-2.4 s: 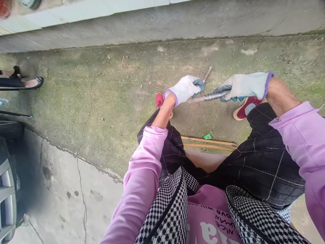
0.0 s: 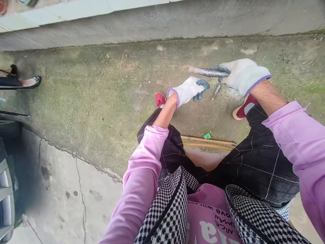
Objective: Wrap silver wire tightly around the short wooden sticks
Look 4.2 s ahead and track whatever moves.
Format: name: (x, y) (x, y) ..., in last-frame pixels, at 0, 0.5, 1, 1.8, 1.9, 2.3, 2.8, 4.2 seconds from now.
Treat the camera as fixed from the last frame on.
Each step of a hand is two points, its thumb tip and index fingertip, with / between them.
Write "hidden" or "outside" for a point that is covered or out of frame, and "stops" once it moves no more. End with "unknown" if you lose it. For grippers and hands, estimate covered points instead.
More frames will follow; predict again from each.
thick wooden stick wound with silver wire: (213, 73) (221, 60) (220, 57) (218, 80) (216, 70) (219, 66) (217, 93) (215, 81)
left hand: (209, 90)/(211, 90) (200, 83)/(207, 78) (202, 86)/(209, 79) (204, 83)/(205, 84) (206, 82)/(206, 84) (208, 88)/(210, 89) (203, 85)/(205, 82) (202, 82)/(207, 82)
right hand: (220, 83)/(217, 78) (225, 74)/(219, 68) (224, 71)/(219, 60) (226, 92)/(219, 86) (222, 85)/(217, 78) (226, 75)/(224, 70) (227, 98)/(220, 98) (225, 93)/(217, 86)

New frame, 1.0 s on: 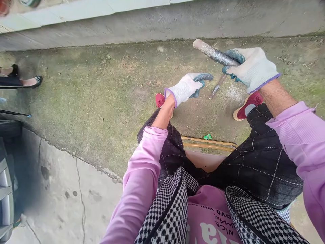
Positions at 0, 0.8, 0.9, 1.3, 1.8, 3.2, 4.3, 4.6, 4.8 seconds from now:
thick wooden stick wound with silver wire: (220, 58) (218, 81) (217, 70) (219, 67) (217, 94) (216, 81) (224, 69) (232, 54) (238, 42)
left hand: (202, 86)/(210, 80) (204, 84)/(206, 84) (207, 83)/(207, 84) (208, 89)/(211, 90) (204, 85)/(205, 83) (203, 83)/(208, 82) (239, 90)/(230, 89) (243, 65)/(235, 70) (233, 71)/(234, 71)
right hand: (225, 72)/(219, 61) (226, 93)/(219, 86) (223, 85)/(218, 78) (227, 75)/(224, 71) (228, 99)/(221, 98) (226, 94)/(217, 87) (223, 91)/(225, 81) (223, 82)/(233, 65) (229, 78)/(242, 61)

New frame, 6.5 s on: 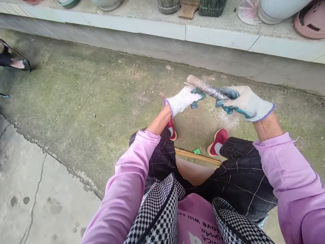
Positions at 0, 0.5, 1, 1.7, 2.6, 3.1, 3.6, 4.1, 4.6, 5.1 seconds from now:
thick wooden stick wound with silver wire: (213, 92) (204, 86) (211, 83) (236, 73) (216, 108) (223, 82) (236, 77) (212, 112) (219, 88) (210, 115)
left hand: (203, 96)/(201, 97) (208, 79)/(209, 82) (212, 76)/(217, 79) (219, 86)/(219, 86) (205, 98)/(206, 100) (208, 103)/(210, 105) (211, 108)/(210, 109) unknown
right hand: (214, 106)/(212, 101) (220, 95)/(215, 85) (219, 97)/(214, 88) (222, 87)/(231, 81) (221, 118)/(213, 112) (222, 96)/(223, 90) (233, 89)/(235, 85) (217, 122)/(212, 117) (221, 99)/(222, 96) (216, 123)/(214, 119)

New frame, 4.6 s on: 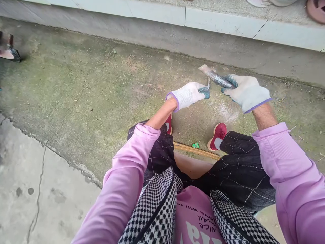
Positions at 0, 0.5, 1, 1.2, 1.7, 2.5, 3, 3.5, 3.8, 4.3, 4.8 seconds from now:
thick wooden stick wound with silver wire: (220, 80) (210, 109) (236, 67) (237, 66) (249, 60) (254, 57) (264, 56) (247, 63) (214, 100) (218, 106) (233, 78)
left hand: (206, 97)/(204, 100) (199, 90)/(198, 91) (207, 89)/(212, 92) (211, 92)/(214, 95) (217, 82)/(216, 92) (219, 67)/(219, 94) (213, 72)/(212, 86) (214, 104)/(214, 108) (210, 93)/(214, 97) (204, 92)/(206, 93) (210, 93)/(211, 96)
right hand: (222, 93)/(223, 89) (215, 118)/(213, 113) (225, 86)/(227, 74) (226, 82)/(230, 70) (233, 75)/(238, 65) (239, 70)/(244, 62) (244, 68)/(252, 61) (234, 78)/(238, 71) (219, 108)/(218, 105) (226, 113)/(222, 112) (228, 96)/(229, 87)

